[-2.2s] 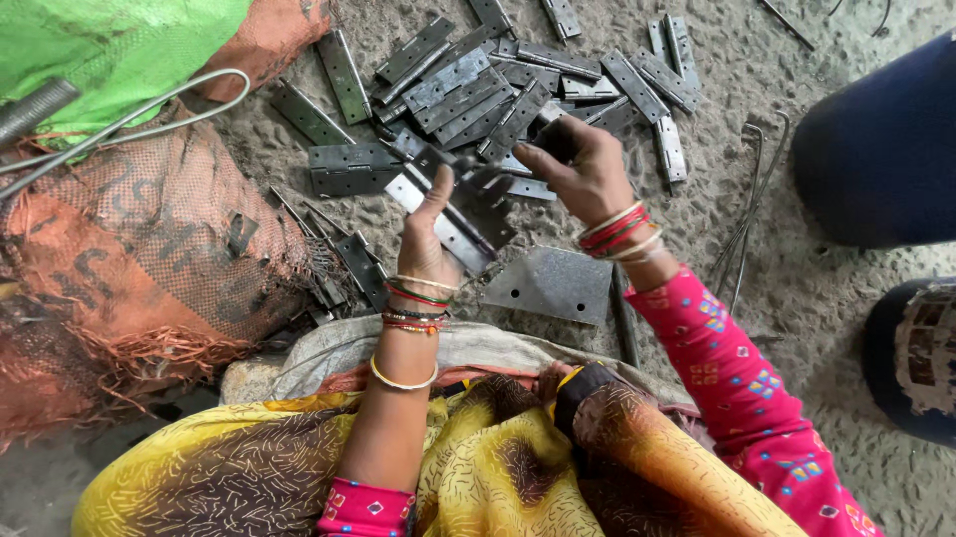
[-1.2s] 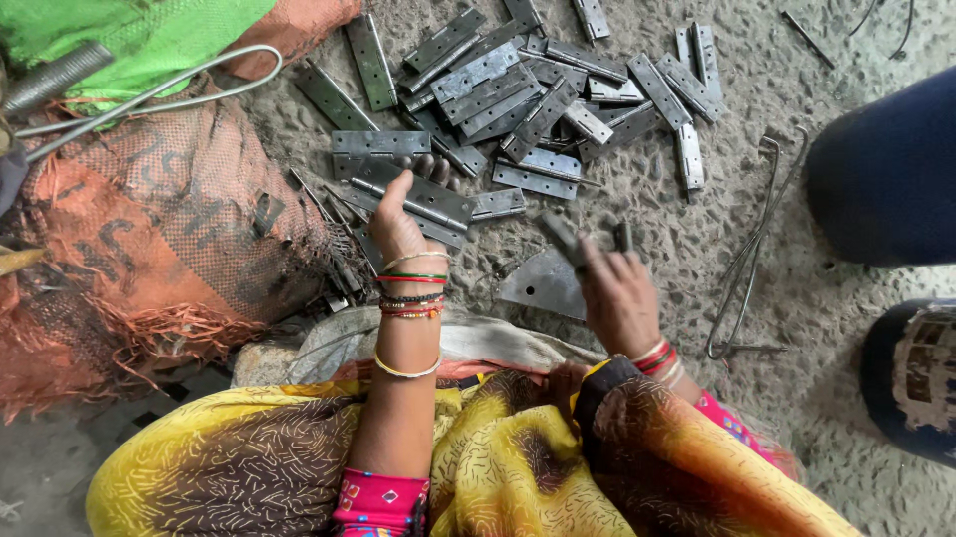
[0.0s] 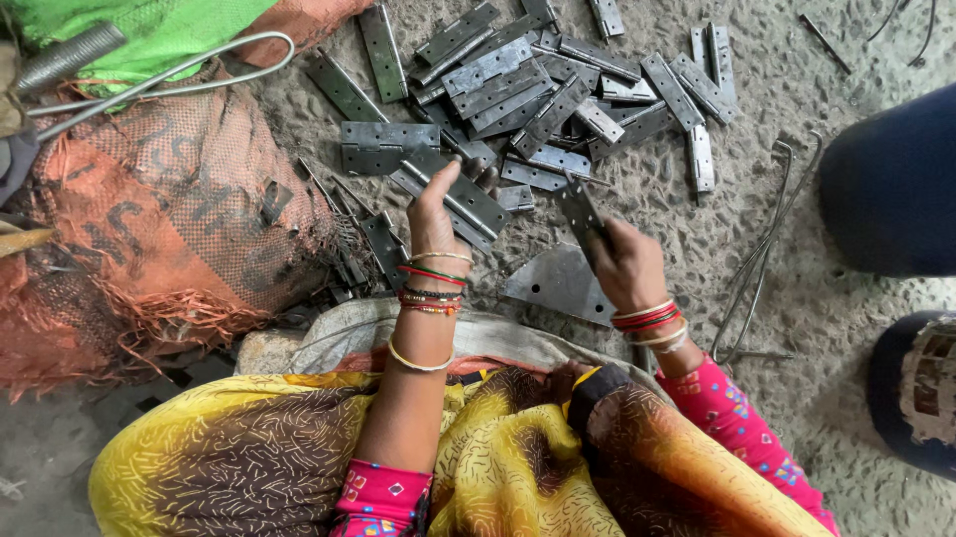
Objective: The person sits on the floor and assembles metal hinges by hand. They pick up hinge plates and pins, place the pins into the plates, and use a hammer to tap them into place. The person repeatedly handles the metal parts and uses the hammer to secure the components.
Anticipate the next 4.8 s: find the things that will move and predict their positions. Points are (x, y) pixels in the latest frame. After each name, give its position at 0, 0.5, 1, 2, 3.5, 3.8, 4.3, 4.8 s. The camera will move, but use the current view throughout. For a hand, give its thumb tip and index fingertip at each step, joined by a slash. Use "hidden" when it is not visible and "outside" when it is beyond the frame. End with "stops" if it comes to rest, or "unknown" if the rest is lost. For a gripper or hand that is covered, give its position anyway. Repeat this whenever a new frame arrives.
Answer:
first bunch of steel hinges: (451, 200) (473, 204) (446, 186) (465, 204) (459, 202) (467, 208) (533, 229) (604, 271)
metal hammering rod: (642, 355) (642, 355) (642, 355) (642, 355) (642, 355) (642, 355) (635, 311) (629, 277)
steel hinge: (583, 218) (498, 192) (450, 181) hidden hidden hidden hidden hidden
steel hinge: (512, 198) (512, 203) (511, 207) (473, 194) hidden hidden hidden hidden
steel hinge: (547, 167) (547, 167) (547, 167) (550, 163) (467, 190) hidden hidden hidden
steel hinge: (550, 116) (550, 116) (550, 116) (550, 116) (633, 184) (576, 267) (585, 201) hidden
left hand: (452, 160)/(467, 158) (460, 166)/(482, 158) (420, 156)/(438, 135) (462, 179)/(466, 169) (459, 176)/(457, 168) (467, 180)/(464, 174) (518, 197)/(535, 200) (620, 281)/(609, 241)
right hand: (589, 235)/(588, 221) (515, 210)/(511, 178) (498, 227)/(497, 207) (559, 193)/(568, 184) (653, 220)/(652, 203) (581, 293)/(587, 264) (598, 260)/(609, 230) (631, 316)/(652, 308)

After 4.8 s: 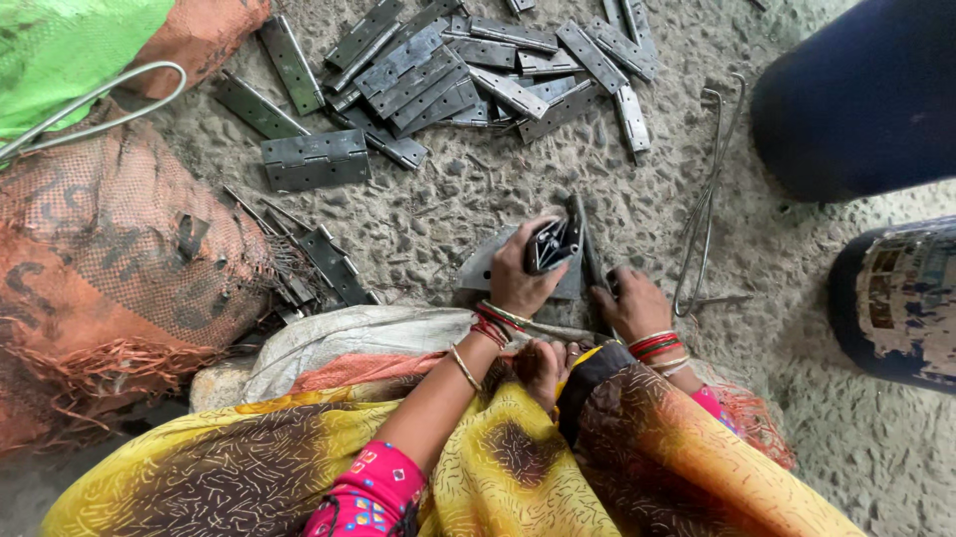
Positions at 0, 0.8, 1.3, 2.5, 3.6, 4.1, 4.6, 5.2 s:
first bunch of steel hinges: (550, 245) (547, 241) (550, 243) (554, 238) (567, 251) outside hidden hidden
metal hammering rod: (587, 246) (919, 336) (936, 357) (590, 221) (762, 273) stops
left hand: (568, 252)/(549, 214) (560, 254)/(544, 219) (562, 256)/(551, 218) (566, 250)/(554, 213) (554, 224)/(572, 228) (566, 230)/(573, 212) (532, 192)/(535, 177) (519, 196)/(521, 186)
right hand: (594, 286)/(614, 274) (705, 297)/(699, 284) (846, 341)/(800, 295) (634, 270)/(628, 285) (588, 280)/(566, 258) outside (588, 247)/(585, 244) (634, 141)/(663, 127)

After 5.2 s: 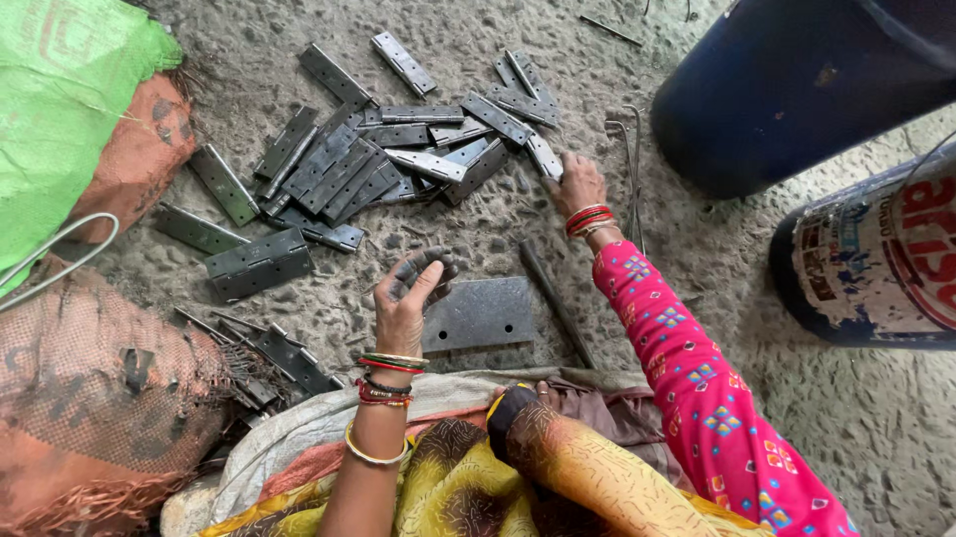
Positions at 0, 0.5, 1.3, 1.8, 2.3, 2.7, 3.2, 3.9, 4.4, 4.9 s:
steel hinge: (544, 157) (545, 197) (471, 295) (456, 284) (416, 284) (417, 292) (430, 288) (425, 292) hidden hidden
steel hinge: (426, 164) (426, 164) (426, 164) (426, 164) (414, 164) (446, 197) (494, 282) (483, 287) (408, 288) hidden
steel hinge: (476, 170) (476, 170) (476, 170) (476, 170) (476, 170) (476, 170) (476, 170) (476, 170) (476, 170) (473, 209)
left hand: (434, 266)/(436, 255) (436, 264)/(437, 254) (455, 268)/(445, 276) (434, 271)/(435, 271) (413, 271)/(408, 272) (408, 272)/(404, 273) (451, 279)/(436, 312) (448, 278)/(412, 288) (408, 274)/(400, 271) (410, 275)/(402, 267)
right hand: (546, 182)/(566, 164) (558, 196)/(551, 202) (487, 332)/(493, 305) (500, 290)/(485, 294) (427, 186)/(437, 163) (437, 217)/(444, 220) (500, 316)/(511, 298) (512, 277)/(500, 287) (479, 211)/(493, 203) (482, 211)/(491, 200)

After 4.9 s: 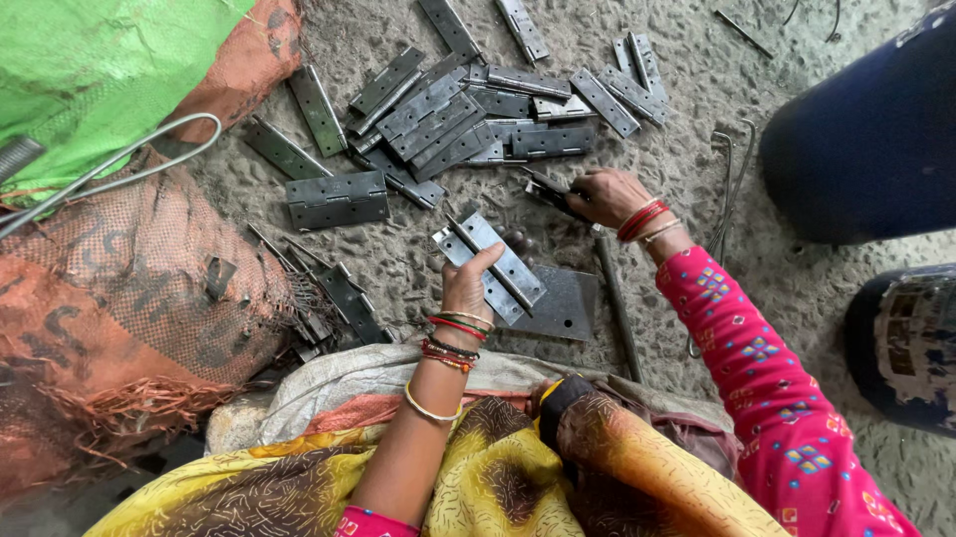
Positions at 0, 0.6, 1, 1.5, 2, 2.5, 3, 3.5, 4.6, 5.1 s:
second bunch of steel hinges: (490, 268) (485, 264) (500, 257) (498, 264) (492, 262) (466, 259) (475, 264) (483, 266) (443, 264) (442, 260)
steel hinge: (559, 195) (530, 250) (502, 247) hidden hidden hidden hidden hidden hidden hidden
steel hinge: (551, 142) (551, 142) (551, 142) (546, 144) (562, 186) (565, 279) (569, 262) (487, 261) hidden hidden
steel hinge: hidden hidden hidden hidden hidden hidden hidden hidden (507, 233) (542, 222)
left hand: (498, 248)/(489, 238) (510, 248)/(499, 235) (482, 240)/(507, 237) (478, 246)/(510, 234) (497, 243)/(501, 235) (473, 237)/(458, 230) (485, 245)/(474, 239) (483, 248)/(490, 240) (439, 237)/(433, 234) (437, 234)/(430, 234)
right hand: (571, 200)/(583, 191) (551, 253)/(545, 251) (539, 285)/(540, 261) (554, 166)/(561, 131) (570, 196)/(575, 183) (568, 313)/(583, 269) (573, 294)/(584, 276) (552, 219)/(552, 223) (521, 239)/(515, 215) (534, 215)/(534, 208)

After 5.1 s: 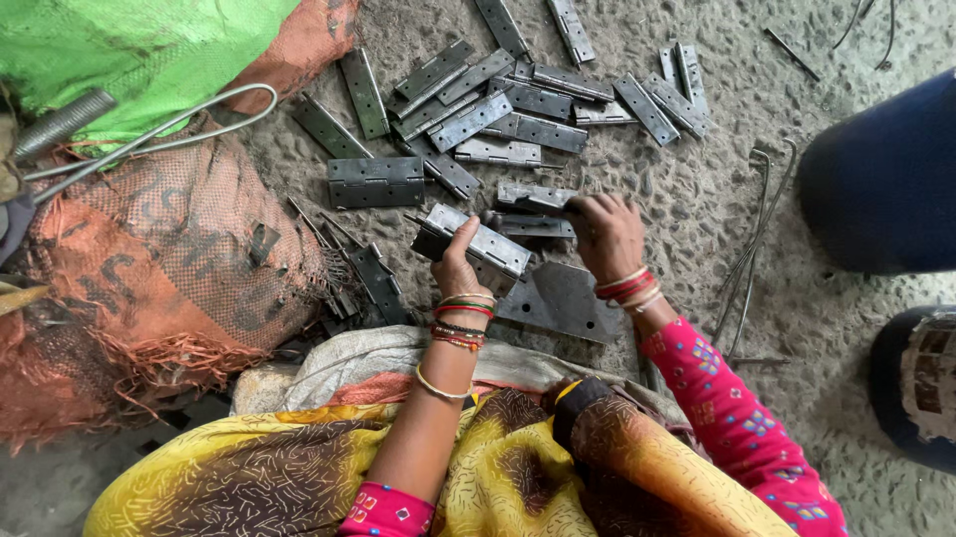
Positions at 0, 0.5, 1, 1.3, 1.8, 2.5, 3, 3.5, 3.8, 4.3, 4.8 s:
metal hammering rod: (644, 362) (644, 362) (644, 362) (644, 362) (644, 362) (648, 294) (657, 296) (631, 289) (794, 256) (670, 286) (590, 303)
second bunch of steel hinges: (472, 248) (463, 237) (483, 247) (483, 248) (480, 255) (556, 272) (599, 290) (599, 297) (610, 299) (604, 300) (589, 274)
steel hinge: (575, 219) (581, 280) (584, 276) (732, 241) (598, 299) (562, 273) hidden hidden hidden hidden hidden
left hand: (470, 222)/(463, 222) (461, 213)/(454, 211) (485, 222)/(479, 219) (489, 222)/(485, 217) (485, 222)/(480, 216) (575, 269)/(573, 263) (611, 303)/(601, 262) (611, 311)/(601, 267) (612, 313)/(610, 273) (608, 309)/(611, 272) (600, 292)/(592, 255)
right hand: (568, 211)/(569, 205) (585, 309)/(598, 279) (585, 304)/(607, 287) (687, 278)/(740, 261) (606, 327)/(618, 298) (644, 309)/(660, 305) (661, 327)/(661, 331) (650, 353)/(656, 322) (802, 392)/(766, 367) (691, 360)/(670, 360) (644, 363)/(634, 377)

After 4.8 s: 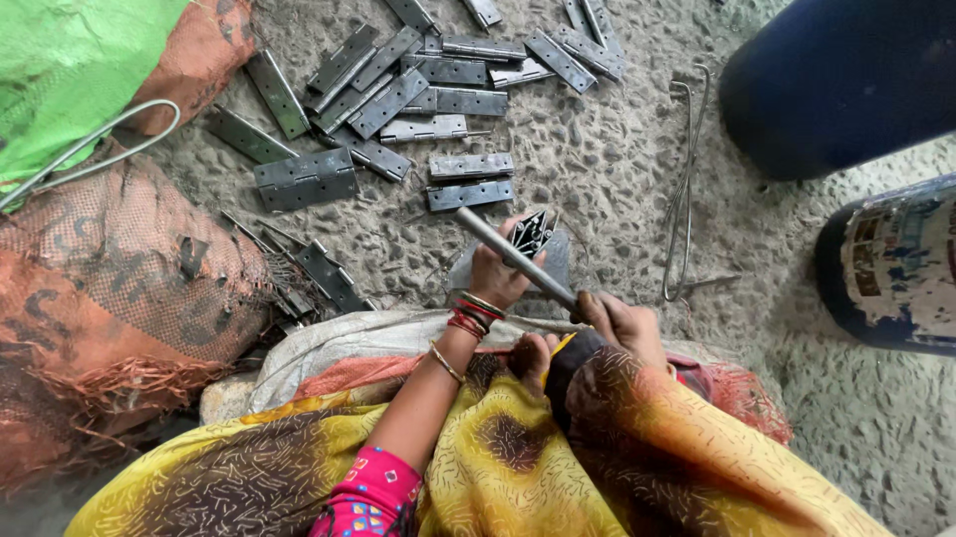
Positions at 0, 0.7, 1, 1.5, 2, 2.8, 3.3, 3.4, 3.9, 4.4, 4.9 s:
metal hammering rod: (520, 261) (666, 170) (556, 229) (598, 229) (731, 302) (602, 208) (604, 221) (657, 211) (557, 243) (576, 243) (588, 229)
second bunch of steel hinges: (529, 237) (536, 243) (537, 247) (543, 250) (537, 251) (537, 244) (532, 240) (533, 239) (537, 255) (529, 251) (513, 243)
left hand: (543, 252)/(528, 218) (548, 253)/(535, 220) (553, 255)/(540, 223) (553, 262)/(540, 229) (549, 257)/(536, 227) (546, 256)/(534, 222) (548, 255)/(527, 221) (549, 257)/(531, 226) (546, 267)/(538, 230) (546, 259)/(533, 229) (520, 246)/(520, 235)
right hand: (588, 309)/(583, 326) (693, 308)/(674, 316) (589, 295)/(591, 303) (590, 301)/(591, 309) (625, 300)/(621, 298) (623, 292)/(611, 313) (625, 299)/(612, 324) (671, 298)/(648, 321) (595, 314)/(587, 326) (601, 287)/(596, 319) (571, 280)/(571, 259)

